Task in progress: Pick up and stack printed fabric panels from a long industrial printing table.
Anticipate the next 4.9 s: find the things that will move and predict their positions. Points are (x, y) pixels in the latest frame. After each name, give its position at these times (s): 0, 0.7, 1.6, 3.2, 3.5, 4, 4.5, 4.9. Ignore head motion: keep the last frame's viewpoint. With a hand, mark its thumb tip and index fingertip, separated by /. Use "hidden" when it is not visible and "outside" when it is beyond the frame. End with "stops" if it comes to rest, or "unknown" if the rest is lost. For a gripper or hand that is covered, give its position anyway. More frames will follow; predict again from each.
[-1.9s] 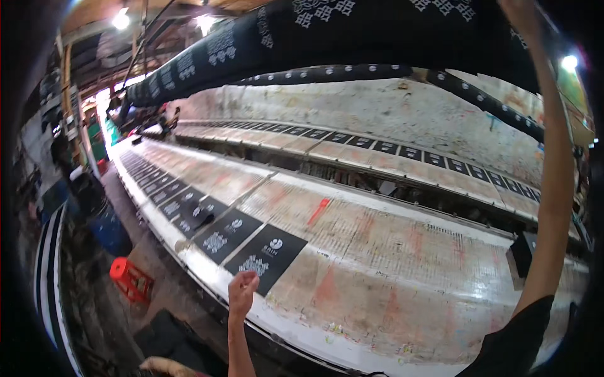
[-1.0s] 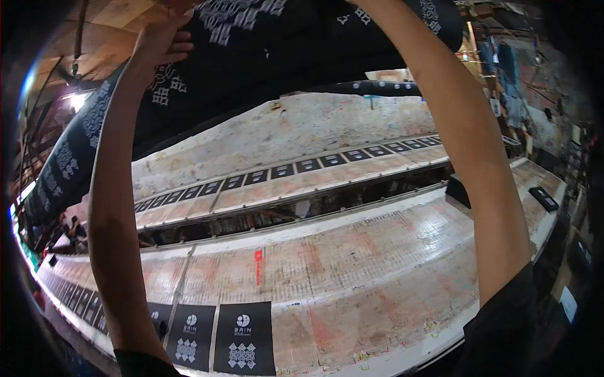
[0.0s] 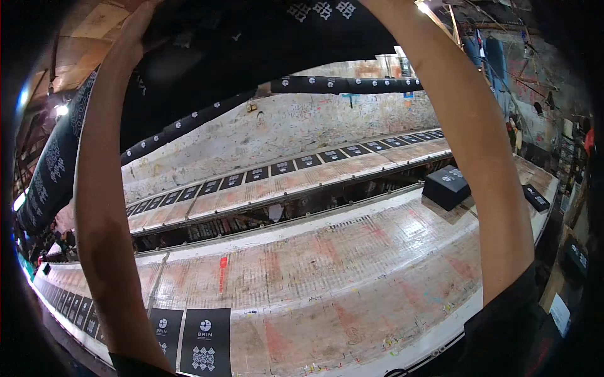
stack of black printed fabric panels: (283, 33) (254, 31) (300, 13) (447, 172) (383, 301) (307, 321) (323, 342) (333, 353)
black printed fabric panel: hidden hidden hidden hidden (303, 307) (288, 340) (278, 357) (274, 312)
left hand: outside/(172, 2) (133, 30)/(132, 40) outside (160, 90)/(157, 71) (293, 297)/(301, 292) (265, 323)/(266, 317) (273, 360)/(272, 361) (253, 292)/(263, 293)
right hand: outside outside outside (514, 196)/(512, 184) (437, 264)/(437, 242) (334, 296)/(329, 286) (350, 342)/(351, 338) (348, 346)/(347, 343)

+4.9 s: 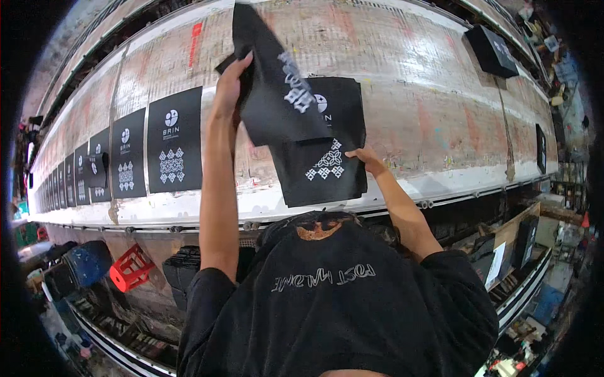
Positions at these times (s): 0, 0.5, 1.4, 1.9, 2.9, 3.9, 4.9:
stack of black printed fabric panels: (326, 156) (332, 157) (329, 147) (325, 140) (272, 152) stops
black printed fabric panel: (276, 90) (293, 106) (305, 130) (320, 141) hidden hidden hidden
left hand: (248, 56)/(262, 58) (280, 140)/(287, 141) (277, 149)/(268, 150) (289, 159)/(280, 166) (178, 125)/(166, 124) unknown
right hand: (347, 154)/(345, 148) (350, 149)/(346, 148) (369, 139)/(348, 147) (358, 164)/(354, 163) (387, 70)/(407, 50) unknown

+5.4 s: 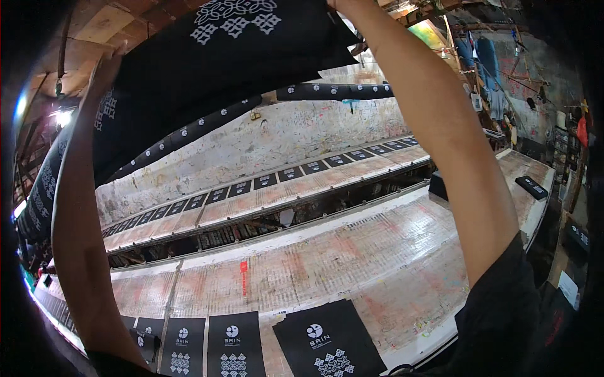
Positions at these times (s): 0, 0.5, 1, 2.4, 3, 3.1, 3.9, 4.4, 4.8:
stack of black printed fabric panels: (327, 344) (327, 344) (327, 344) (328, 349) (326, 351) (327, 351) (330, 349) (312, 306) (319, 312)
bunch of black printed fabric panels: (236, 47) (307, 40) (426, 134) (334, 351) (329, 353) (330, 353) hidden hidden hidden
left hand: (126, 42)/(125, 49) (135, 58)/(133, 55) (295, 206)/(294, 174) (307, 366)/(298, 363) (302, 373)/(291, 373) (301, 373)/(293, 374) (310, 374)/(307, 375) (305, 349)/(298, 346) (300, 342)/(288, 337)
right hand: outside outside (496, 138)/(496, 118) (367, 348)/(372, 340) (379, 357)/(385, 356) (381, 359)/(387, 358) (366, 355)/(366, 357) (357, 337)/(362, 328) (355, 327)/(358, 320)

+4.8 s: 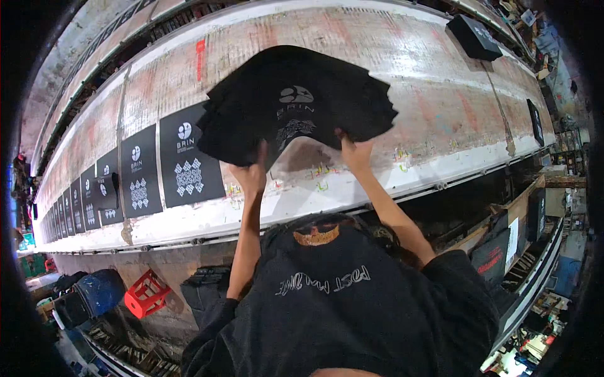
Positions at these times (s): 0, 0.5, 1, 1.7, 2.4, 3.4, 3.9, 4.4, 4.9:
stack of black printed fabric panels: (295, 102) (289, 105) (291, 104) (283, 103) (298, 110) (302, 113) (300, 116) (302, 115) (300, 120)
left hand: (264, 146)/(249, 138) (246, 129)/(232, 117) (252, 135)/(244, 124) (242, 160)/(221, 163) (246, 145)/(233, 136) (243, 140)/(237, 137) (250, 145)/(243, 142) (254, 147)/(244, 138) (246, 145)/(233, 133)
right hand: (339, 133)/(345, 124) (337, 121)/(354, 103) (336, 130)/(343, 120) (320, 42)/(292, 32) (341, 131)/(347, 124) (350, 132)/(356, 126) (347, 135)/(352, 130) (345, 144)/(352, 137) (353, 128)/(359, 124)

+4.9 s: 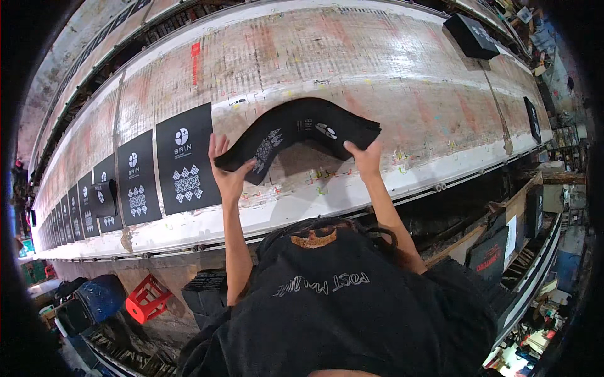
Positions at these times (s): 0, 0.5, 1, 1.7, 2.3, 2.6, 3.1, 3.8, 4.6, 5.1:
stack of black printed fabric panels: (298, 127) (297, 132) (313, 137) (306, 150) (302, 156) (302, 156) (294, 154) stops
left hand: (244, 154)/(230, 142) (239, 149)/(228, 142) (240, 177)/(230, 143) (273, 188)/(268, 180) (278, 174)/(271, 171) (272, 165)/(263, 165) (268, 172)/(258, 177) (157, 176)/(155, 176) unknown
right hand: (352, 133)/(358, 128) (347, 145)/(352, 140) (350, 159)/(354, 147) (322, 85)/(315, 71) (337, 192)/(343, 186) (334, 190)/(339, 184) (337, 182)/(343, 173) (350, 51)/(364, 30) unknown

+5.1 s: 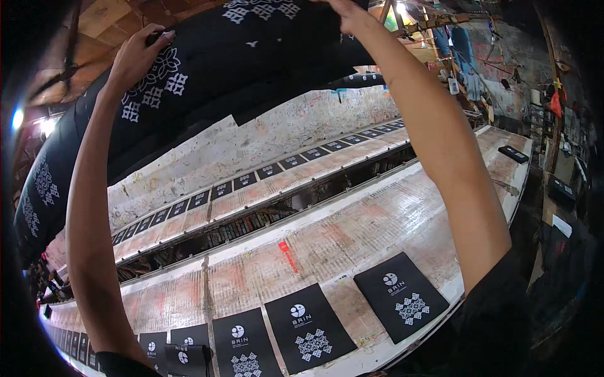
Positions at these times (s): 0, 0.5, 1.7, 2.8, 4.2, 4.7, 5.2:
bunch of black printed fabric panels: (264, 52) (297, 42) (434, 133) (318, 331) (267, 349) (266, 340) (253, 324)
left hand: (168, 32)/(163, 29) (143, 52)/(140, 50) (258, 152)/(260, 131) (294, 354)/(284, 352) (239, 374)/(228, 374) (236, 369)/(227, 368) outside/(234, 376)
right hand: outside/(321, 1) outside/(346, 2) (500, 115)/(496, 106) (350, 332)/(354, 327) (290, 367)/(296, 359) (204, 358)/(211, 358) (220, 343)/(220, 343)

